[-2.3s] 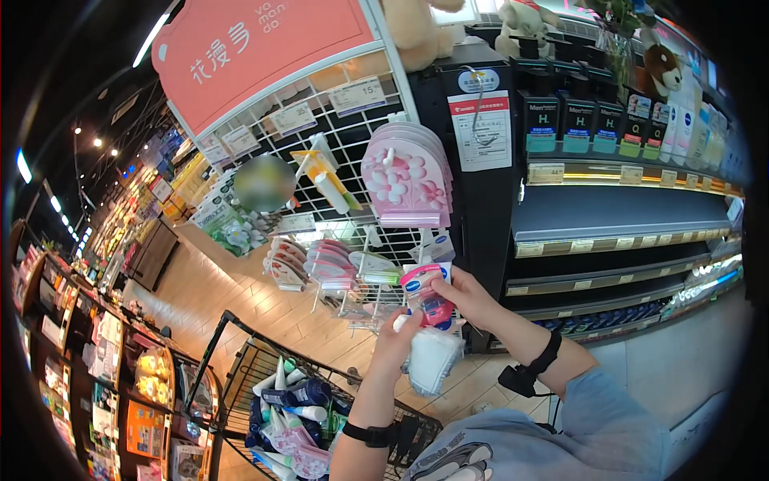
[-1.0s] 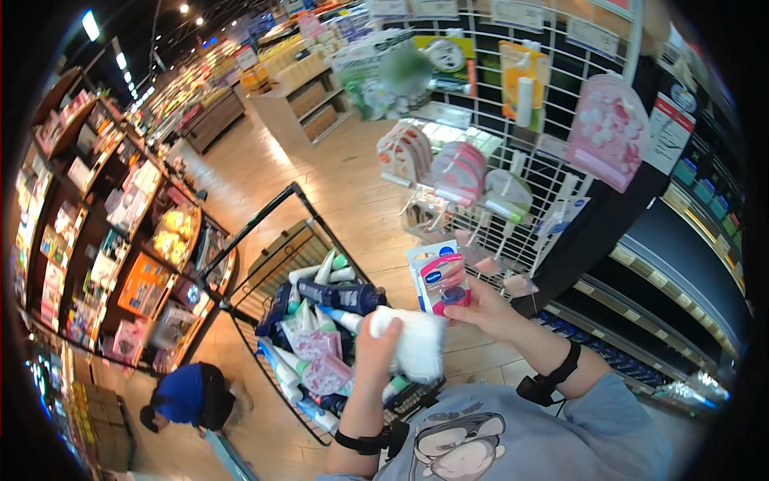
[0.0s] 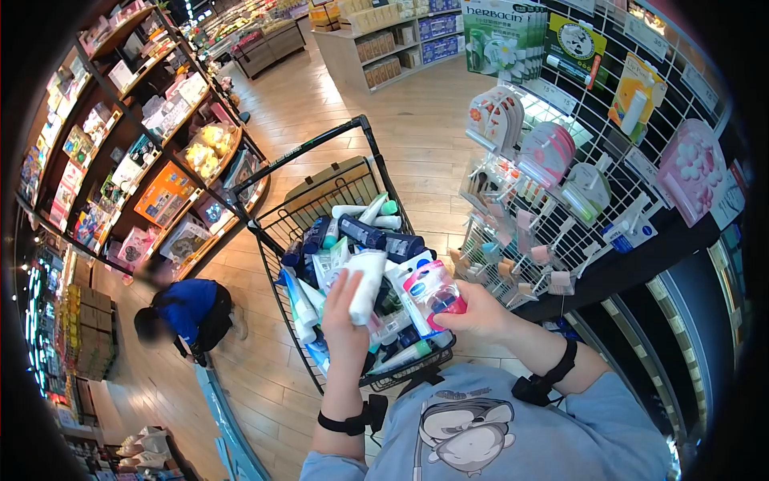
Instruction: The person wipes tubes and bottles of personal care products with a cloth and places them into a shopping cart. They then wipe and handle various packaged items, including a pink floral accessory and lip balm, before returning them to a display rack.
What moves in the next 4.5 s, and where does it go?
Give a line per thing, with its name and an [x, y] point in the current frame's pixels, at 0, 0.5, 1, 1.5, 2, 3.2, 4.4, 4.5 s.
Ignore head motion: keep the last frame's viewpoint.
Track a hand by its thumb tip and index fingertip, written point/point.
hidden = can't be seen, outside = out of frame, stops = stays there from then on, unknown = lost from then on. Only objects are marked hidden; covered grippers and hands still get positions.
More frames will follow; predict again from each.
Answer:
white cloth: [365, 285] [311, 317] [306, 335] [316, 309] [497, 291] [544, 295] [387, 322] [410, 327]
pink Vaseline lip balm pack: [428, 292] [430, 277] [388, 292] [381, 301] stops
blue and white Nivea lip balm pack: [630, 228] [630, 228] [630, 228] [630, 228] [630, 228] [561, 313] [446, 304] [433, 313]
left hand: [365, 304]/[361, 276] [316, 337]/[307, 313] [306, 348]/[299, 334] [319, 323]/[310, 308] [487, 297]/[485, 274] [525, 330]/[550, 290] [391, 343]/[383, 315] [405, 354]/[410, 322]
right hand: [435, 322]/[432, 300] [429, 302]/[429, 284] [394, 312]/[402, 276] [442, 294]/[449, 269] [630, 262]/[651, 253] [566, 311]/[563, 288] [462, 286]/[441, 281] [443, 299]/[422, 294]

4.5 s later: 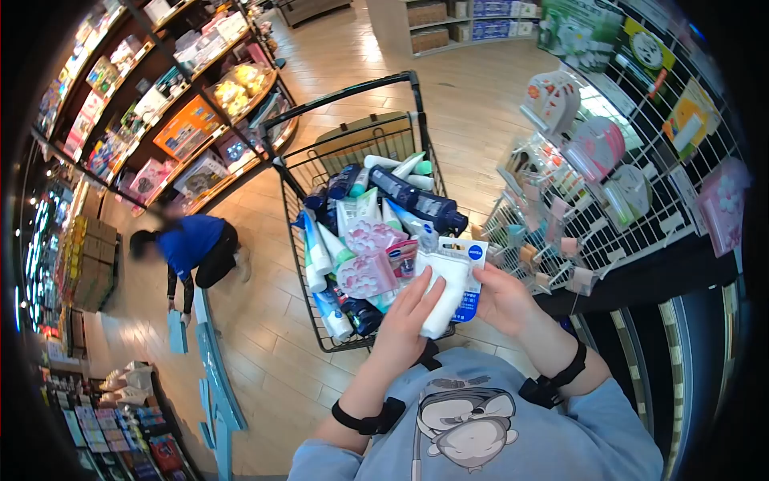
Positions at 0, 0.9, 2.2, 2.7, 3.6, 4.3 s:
white cloth: [440, 290] [345, 333] [348, 334] [368, 325] [620, 289] [622, 292]
blue and white Nivea lip balm pack: [464, 279] [320, 290] stops
pink floral arched pack: [725, 207] [725, 207] [725, 207] [725, 207] [721, 203] [716, 220]
left hand: [428, 318]/[442, 284] [325, 337]/[317, 302] [330, 338]/[327, 313] [347, 326]/[352, 303] [613, 270]/[626, 254] [612, 276]/[626, 253]
right hand: [478, 266]/[456, 257] [336, 289]/[330, 275] [406, 287]/[396, 286] [466, 280]/[453, 284] [730, 261]/[742, 256] [745, 255]/[739, 239]

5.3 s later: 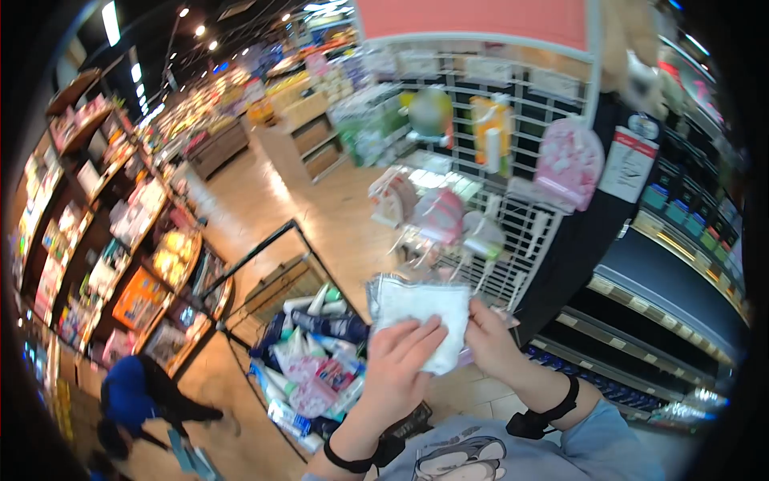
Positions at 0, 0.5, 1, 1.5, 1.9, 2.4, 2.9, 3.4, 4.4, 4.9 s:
white cloth: [421, 319] [318, 390] [295, 438] [284, 418] [284, 400] [241, 398] [274, 351] [324, 394] [259, 352] [307, 351]
pink floral arched pack: [466, 349] [354, 371] [289, 383] [269, 373] [290, 346] [288, 349] [293, 340] [317, 355] [366, 352] [368, 346]
left hand: [424, 360]/[440, 334] [328, 419]/[328, 399] [268, 423]/[272, 414] [257, 393]/[265, 393] [260, 379]/[266, 380] [225, 385]/[231, 382] [285, 380]/[283, 355] [284, 360]/[297, 352] [261, 378]/[255, 361] [314, 387]/[311, 361]
right hand: [457, 315]/[445, 304] [351, 363]/[345, 362] [281, 371]/[281, 373] [272, 377]/[275, 364] [281, 353]/[291, 337] [283, 349]/[287, 349] [294, 357]/[290, 348] [341, 362]/[320, 349] [387, 359]/[378, 347] [385, 366]/[372, 346]

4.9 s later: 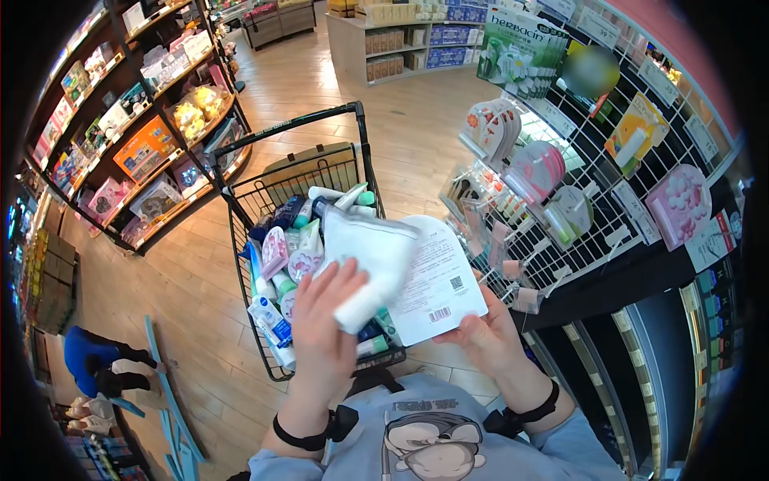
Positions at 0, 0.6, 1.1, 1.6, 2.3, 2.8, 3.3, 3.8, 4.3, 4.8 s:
white cloth: [368, 262] [236, 312] [225, 313] [313, 279] [512, 292] [622, 280] [645, 282] [647, 278] [651, 280] [648, 296]
pink floral arched pack: [433, 280] [348, 270] [298, 233] hidden hidden hidden hidden hidden hidden hidden
stack of pink floral arched packs: [679, 206] [679, 206] [679, 206] [679, 206] [672, 202] [660, 207] [658, 210] [653, 208] [655, 207] [659, 224]
left hand: [355, 314]/[372, 280] [219, 312]/[225, 301] [210, 316]/[214, 304] [320, 250]/[333, 241] [517, 232]/[522, 242] [638, 219]/[629, 190] [671, 227]/[651, 202] [677, 217]/[657, 201] [682, 222]/[657, 190] [683, 234]/[655, 205]
right hand: [467, 318]/[450, 285] [361, 294]/[364, 273] [314, 260]/[312, 245] [461, 274]/[464, 258] [686, 238]/[703, 234] [674, 242]/[681, 224] [680, 254]/[682, 230] [701, 201]/[691, 182] [702, 197]/[694, 186] [725, 232]/[715, 207]

